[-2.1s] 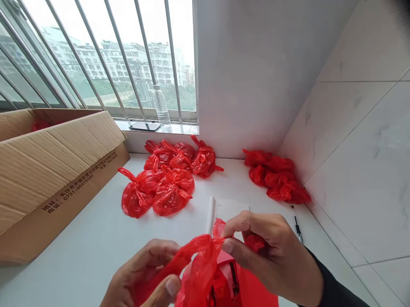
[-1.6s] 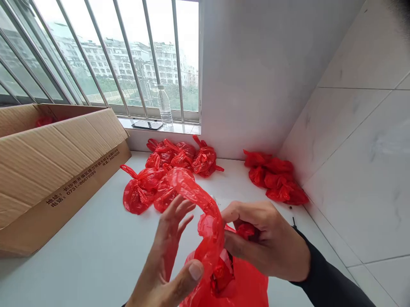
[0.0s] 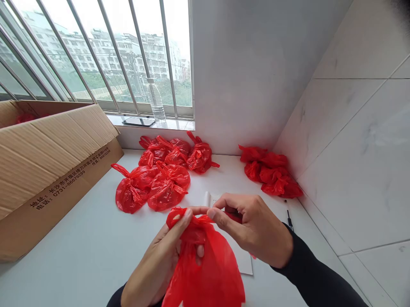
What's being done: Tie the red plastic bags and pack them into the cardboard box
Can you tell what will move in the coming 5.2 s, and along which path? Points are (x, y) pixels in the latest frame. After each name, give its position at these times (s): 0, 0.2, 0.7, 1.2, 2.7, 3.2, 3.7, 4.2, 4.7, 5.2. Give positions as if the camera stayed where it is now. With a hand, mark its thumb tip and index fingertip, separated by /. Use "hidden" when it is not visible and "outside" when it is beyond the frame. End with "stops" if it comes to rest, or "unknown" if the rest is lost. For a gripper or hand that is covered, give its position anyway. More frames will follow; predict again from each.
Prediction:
red plastic bag: (205, 269) (204, 271) (207, 272) (203, 272) (198, 269) (190, 264) (190, 261) (188, 269) (185, 276) (174, 250)
left hand: (200, 214)/(207, 218) (202, 224)/(203, 232) (185, 243)/(199, 225) (187, 241)/(201, 226) (180, 248)/(190, 223) (166, 237)/(178, 240) (161, 236)/(161, 264) (152, 251)/(148, 281) (161, 256)/(161, 243) (169, 257)/(175, 246)
right hand: (209, 216)/(214, 226) (209, 238)/(213, 248) (202, 229)/(192, 225) (202, 232)/(202, 238) (203, 243)/(206, 243) (218, 220)/(224, 232) (223, 213)/(234, 232) (229, 219)/(234, 238) (208, 243)/(207, 231) (179, 291)/(177, 254)

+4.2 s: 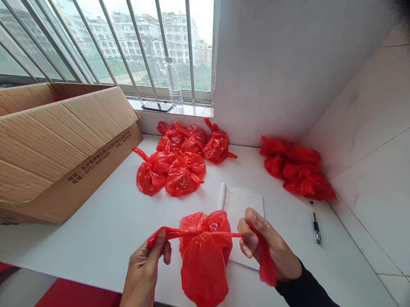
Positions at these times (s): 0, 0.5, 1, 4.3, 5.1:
red plastic bag: (204, 258) (200, 263) (189, 235) (213, 177) (213, 177)
red plastic bag: hidden hidden hidden (211, 237) (208, 246)
left hand: (169, 234)/(165, 260) (178, 240)/(176, 226) (185, 243)/(190, 231) (155, 249)/(157, 250) (199, 249)/(200, 233)
right hand: (251, 215)/(255, 235) (225, 235)/(223, 222) (194, 274)/(193, 241) (224, 278)/(214, 271) (220, 242)/(218, 236)

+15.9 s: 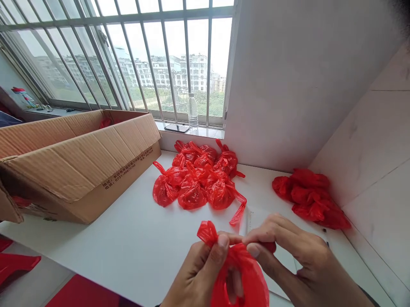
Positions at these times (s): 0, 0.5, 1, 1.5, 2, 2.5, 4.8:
red plastic bag: (238, 277) (223, 277) (222, 274) (218, 267) (223, 264) (216, 264) hidden
right hand: (251, 252)/(244, 253) (232, 236)/(217, 229) (227, 235)/(224, 243) (239, 237)/(238, 247) (252, 238)/(248, 240) (248, 258)/(247, 248) (270, 228)/(263, 231)

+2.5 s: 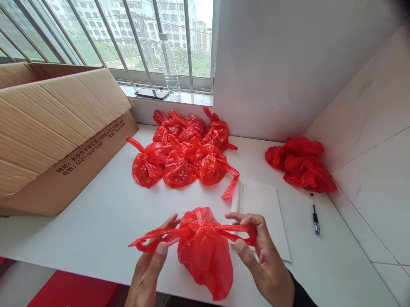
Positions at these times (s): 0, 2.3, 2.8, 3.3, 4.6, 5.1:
red plastic bag: (205, 250) hidden (147, 162) stops
red plastic bag: (275, 157) (275, 157) (274, 148) (270, 154) (209, 243) (212, 250)
right hand: (241, 240)/(239, 228) (262, 202)/(255, 205) (272, 148)/(280, 141) (283, 156)/(277, 150) (229, 231)/(222, 228) (237, 225)/(233, 232)

